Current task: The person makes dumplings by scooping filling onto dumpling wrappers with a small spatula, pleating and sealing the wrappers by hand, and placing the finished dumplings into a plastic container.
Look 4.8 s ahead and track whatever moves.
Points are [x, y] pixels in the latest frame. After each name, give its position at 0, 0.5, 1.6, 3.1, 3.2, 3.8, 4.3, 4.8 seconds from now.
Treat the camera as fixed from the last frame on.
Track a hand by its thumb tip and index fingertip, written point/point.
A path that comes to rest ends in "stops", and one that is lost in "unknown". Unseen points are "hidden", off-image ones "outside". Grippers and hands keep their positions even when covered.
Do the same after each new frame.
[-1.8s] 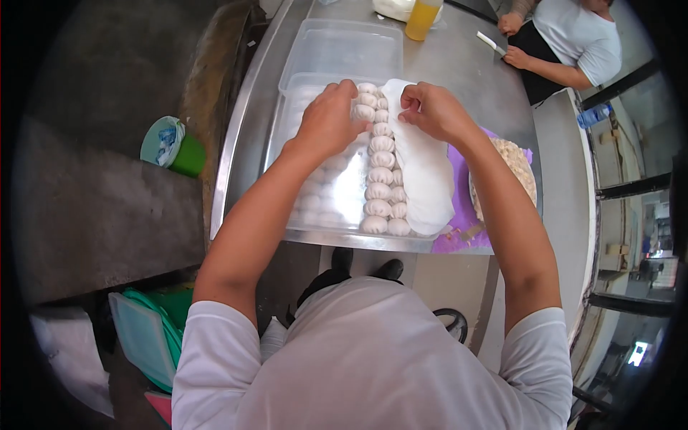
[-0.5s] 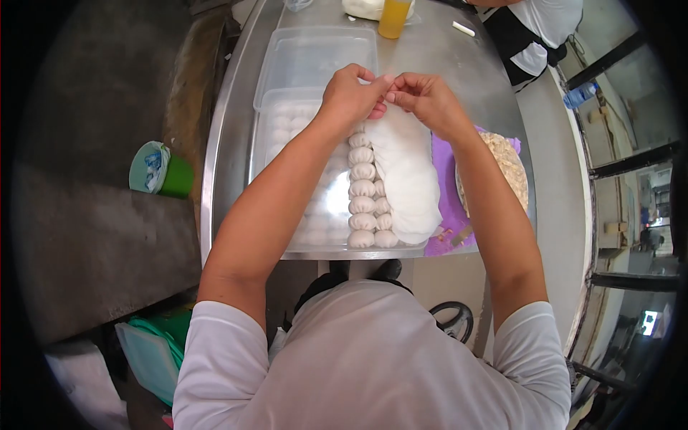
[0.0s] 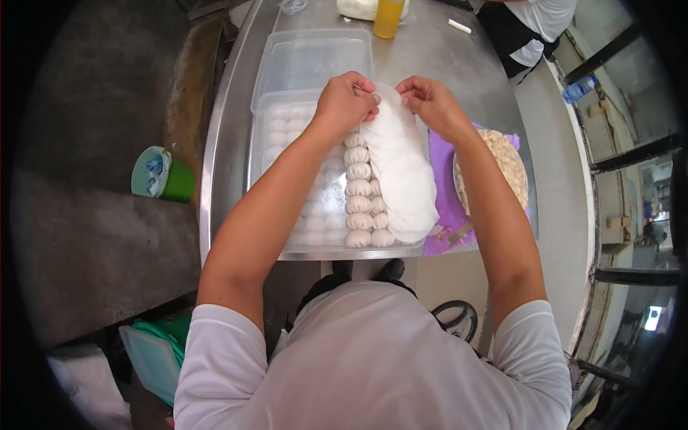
small metal spatula: [460, 233] [460, 233] [460, 233] [460, 233] [466, 232] [494, 227] [482, 230] [460, 228]
white dumpling wrapper: [387, 102] [388, 96] [387, 99] [438, 180] [461, 196] [497, 264] [485, 247] [484, 248]
left hand: [379, 98]/[373, 92] [391, 105]/[380, 94] [379, 101]/[377, 93] [431, 162]/[429, 155] [447, 168]/[439, 158] [474, 236]/[478, 225] [461, 250]/[468, 232] [437, 250]/[444, 238]
right hand: [403, 103]/[396, 93] [400, 100]/[395, 92] [398, 108]/[387, 93] [489, 164]/[424, 153] [478, 187]/[454, 175] [510, 258]/[498, 254] [507, 234]/[490, 226] [503, 236]/[487, 229]

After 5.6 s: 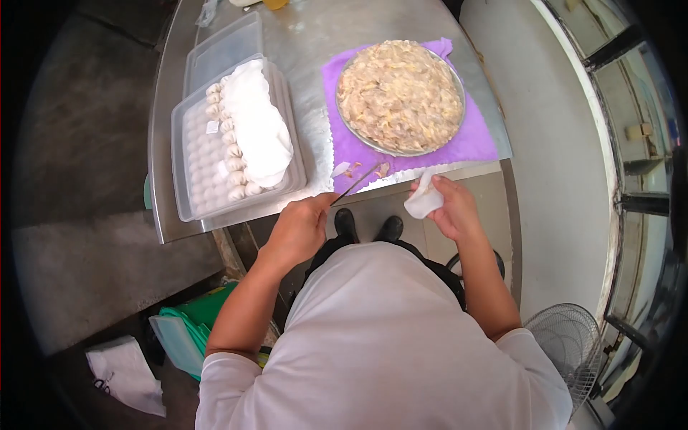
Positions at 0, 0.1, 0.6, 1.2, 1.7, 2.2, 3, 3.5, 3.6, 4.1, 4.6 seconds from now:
small metal spatula: [356, 184] [356, 190] [374, 193] [370, 190] [375, 175] [368, 168] [368, 157] [395, 182] [387, 168] [407, 177] [400, 178]
white dumpling wrapper: [424, 198] [418, 209] [410, 200] [432, 177] [459, 194] [465, 199] [427, 193] [423, 172] [425, 172] [427, 168] [438, 169]
left hand: [321, 213]/[335, 193] [329, 214]/[341, 196] [339, 219]/[351, 205] [332, 214]/[352, 195] [336, 201]/[348, 188] [335, 193]/[345, 179] [333, 171]/[348, 158] [347, 197]/[368, 186] [342, 194]/[366, 175] [362, 183]/[379, 174] [355, 191]/[375, 175]
right hand: [435, 175]/[422, 176] [429, 187]/[417, 190] [431, 180]/[409, 180] [458, 159]/[434, 158] [483, 180]/[461, 176] [489, 185]/[469, 182] [451, 173]/[428, 172] [446, 155]/[424, 150] [447, 158]/[426, 154] [452, 151]/[430, 145] [459, 156]/[438, 151]

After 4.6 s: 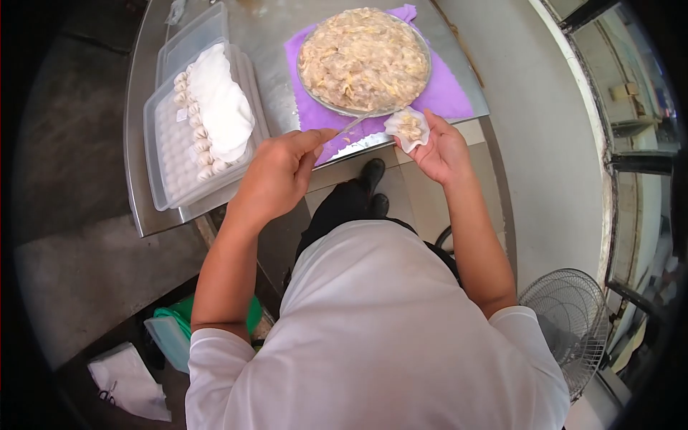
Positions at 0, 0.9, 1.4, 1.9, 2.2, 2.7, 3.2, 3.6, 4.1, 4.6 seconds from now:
small metal spatula: [353, 125] [370, 135] [347, 140] [357, 145] [325, 113] [297, 135] stops
white dumpling wrapper: [407, 128] [399, 139] [392, 116] [380, 120] [394, 128] [326, 87] [181, 155] [129, 210] [132, 212] [136, 222]
left hand: [313, 151]/[333, 132] [316, 163]/[336, 149] [303, 175]/[327, 154] [300, 182]/[325, 157] [293, 145]/[304, 125] [295, 79]/[304, 84] [187, 193]/[190, 142] [140, 227]/[131, 191] [145, 222]/[126, 196] [159, 235]/[135, 205]
right hand: [428, 111]/[406, 110] [421, 113]/[393, 114] [419, 90]/[392, 87] [406, 95]/[377, 96] [413, 105]/[391, 103] [326, 98]/[319, 77] [190, 183]/[186, 129] [143, 222]/[128, 167] [152, 210]/[141, 190] [142, 214]/[135, 203]

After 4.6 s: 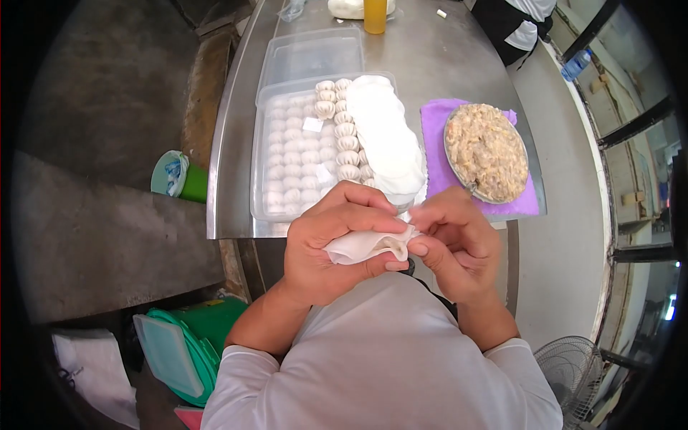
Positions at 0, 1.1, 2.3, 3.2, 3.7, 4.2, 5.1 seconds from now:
white dumpling wrapper: [371, 244] [352, 239] [368, 229] [391, 227] [439, 234] [412, 230] [329, 190]
left hand: [401, 267]/[397, 226] [371, 262]/[358, 223] [369, 249]/[360, 223] [379, 243]/[377, 219] [429, 239]/[426, 225] [405, 220]/[412, 212] [332, 199]/[332, 172]
right hand: [415, 241]/[417, 226] [387, 248]/[380, 238] [385, 241]/[383, 229] [397, 235]/[400, 220] [447, 236]/[450, 227] [427, 235]/[423, 221] [346, 179]/[350, 194]

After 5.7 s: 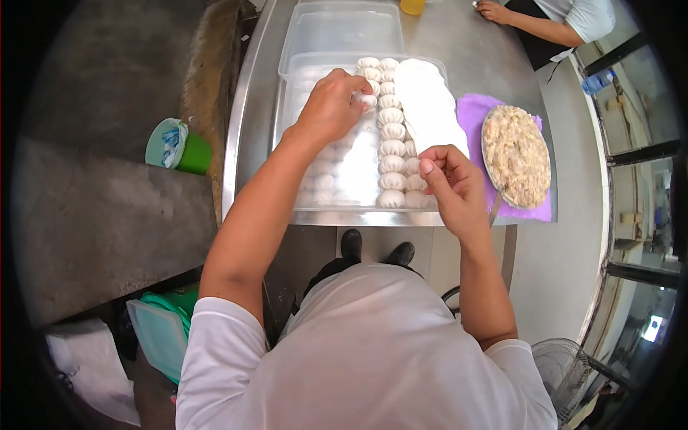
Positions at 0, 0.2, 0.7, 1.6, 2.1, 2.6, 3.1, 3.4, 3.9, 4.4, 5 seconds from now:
small metal spatula: [496, 207] [496, 207] [496, 207] [496, 207] [496, 207] [525, 197] [506, 189] [509, 192] [509, 197] [515, 204] [524, 209]
white dumpling wrapper: hidden hidden hidden [417, 78] [461, 100] [536, 225] [514, 229] [515, 225] [517, 220] stops
left hand: [361, 106]/[365, 91] [367, 105]/[370, 91] [358, 108]/[346, 87] [342, 146]/[336, 139] [448, 104]/[433, 93] [521, 211]/[526, 196] [497, 200]/[503, 189] [501, 202]/[509, 190] [502, 209]/[510, 196] [507, 214]/[517, 202] [507, 222]/[519, 212]
right hand: [424, 162]/[421, 164] [444, 147]/[443, 146] [414, 95]/[422, 88] [421, 77]/[425, 74] [473, 80]/[463, 72] [554, 210]/[536, 202] [527, 221]/[515, 215] [532, 217]/[517, 209] [536, 213]/[522, 202] stops

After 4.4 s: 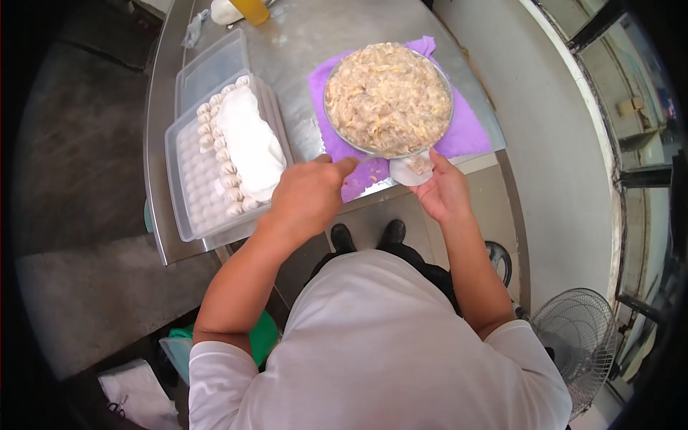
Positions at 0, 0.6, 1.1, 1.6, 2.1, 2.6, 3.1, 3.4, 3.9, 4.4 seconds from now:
small metal spatula: [368, 159] [390, 158] [380, 162] [385, 151] [380, 172] [398, 174] [402, 183] [395, 178] [382, 181] [397, 185]
left hand: [324, 183]/[349, 160] [335, 191]/[361, 170] [338, 183]/[359, 167] [345, 179]/[363, 164] [348, 187]/[369, 173] [349, 199]/[370, 184] [351, 206]/[379, 183] [342, 198]/[366, 181] [327, 207]/[349, 186] [339, 218]/[372, 188]

